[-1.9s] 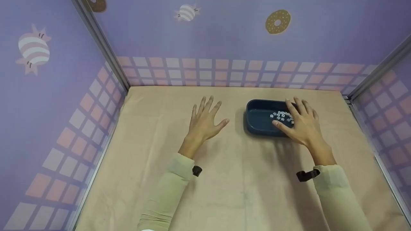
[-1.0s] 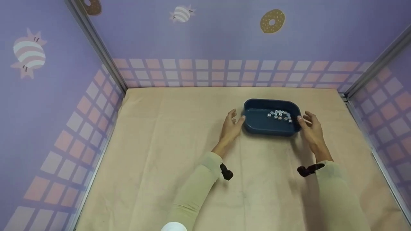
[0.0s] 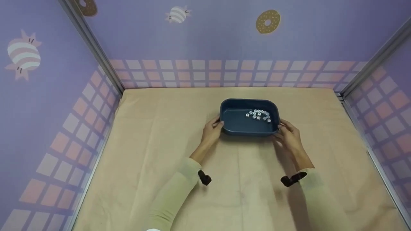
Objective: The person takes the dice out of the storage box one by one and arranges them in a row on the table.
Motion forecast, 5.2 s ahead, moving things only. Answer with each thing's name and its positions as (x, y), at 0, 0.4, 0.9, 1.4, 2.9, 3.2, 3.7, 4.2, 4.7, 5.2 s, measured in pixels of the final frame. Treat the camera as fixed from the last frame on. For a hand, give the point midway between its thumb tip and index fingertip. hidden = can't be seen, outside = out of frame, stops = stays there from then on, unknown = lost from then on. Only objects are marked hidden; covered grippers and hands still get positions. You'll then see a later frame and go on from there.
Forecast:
dark blue storage box: (250, 117) (235, 123) stops
small white die: (247, 115) (234, 121) (233, 121) (233, 122) (233, 122) (233, 122) (233, 122) (232, 122) (233, 122) (229, 123)
small white die: (254, 117) (241, 123) stops
small white die: (259, 118) (244, 123) stops
small white die: (250, 112) (237, 118) stops
left hand: (219, 116) (205, 122) (204, 123) (204, 123) (205, 115) stops
right hand: (276, 120) (261, 124) (260, 125) (260, 125) (242, 112) (231, 117) (231, 119) (230, 120) (230, 120) (225, 120)

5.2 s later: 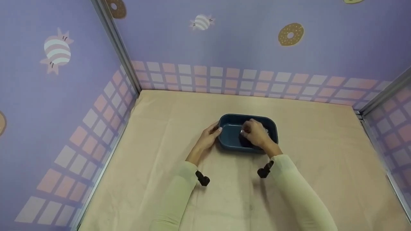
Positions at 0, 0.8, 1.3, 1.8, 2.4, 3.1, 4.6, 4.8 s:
small white die: (242, 132) (226, 162) (224, 166) stops
right hand: (239, 129) (223, 161) (220, 164) (220, 164) (220, 164) (219, 165) (249, 129) (249, 130)

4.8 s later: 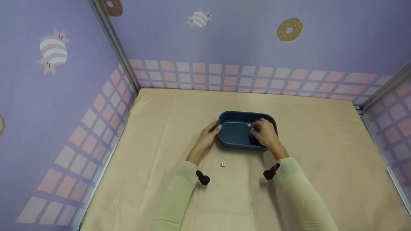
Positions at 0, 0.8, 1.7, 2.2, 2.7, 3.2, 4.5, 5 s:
small white die: hidden (252, 130) (252, 132) (251, 129) (240, 140) (236, 158) (227, 165) (227, 165)
right hand: (249, 127) (249, 129) (250, 129) (249, 127) (237, 139) (233, 157) (221, 163) (222, 163)

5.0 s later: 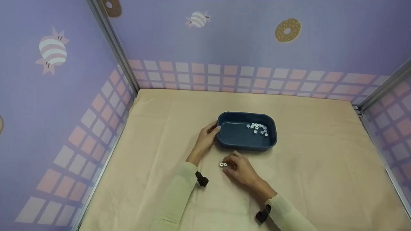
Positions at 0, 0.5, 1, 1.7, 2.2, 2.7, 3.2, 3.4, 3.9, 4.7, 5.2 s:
small white die: (256, 132) hidden hidden hidden hidden hidden (253, 133) (253, 129) (231, 159) (228, 165) (228, 164)
right hand: (221, 163) (247, 132) (251, 128) (251, 130) (251, 129) (251, 132) (251, 130) (250, 127) (228, 157) (225, 162) (224, 163)

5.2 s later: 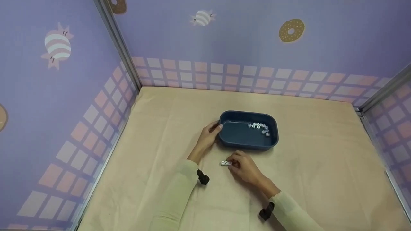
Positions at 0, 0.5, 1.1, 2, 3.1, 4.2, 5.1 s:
right hand: (225, 161) (223, 161) (223, 161) (230, 158) (246, 121) (246, 126) (240, 128)

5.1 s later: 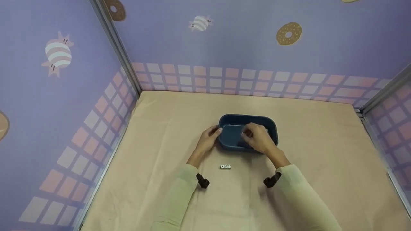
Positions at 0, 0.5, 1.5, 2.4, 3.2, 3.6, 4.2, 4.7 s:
small white die: (243, 133) (233, 162) (232, 167) stops
right hand: (239, 132) (230, 160) (228, 165) (228, 165) (250, 123) (250, 122) (250, 125) (250, 127)

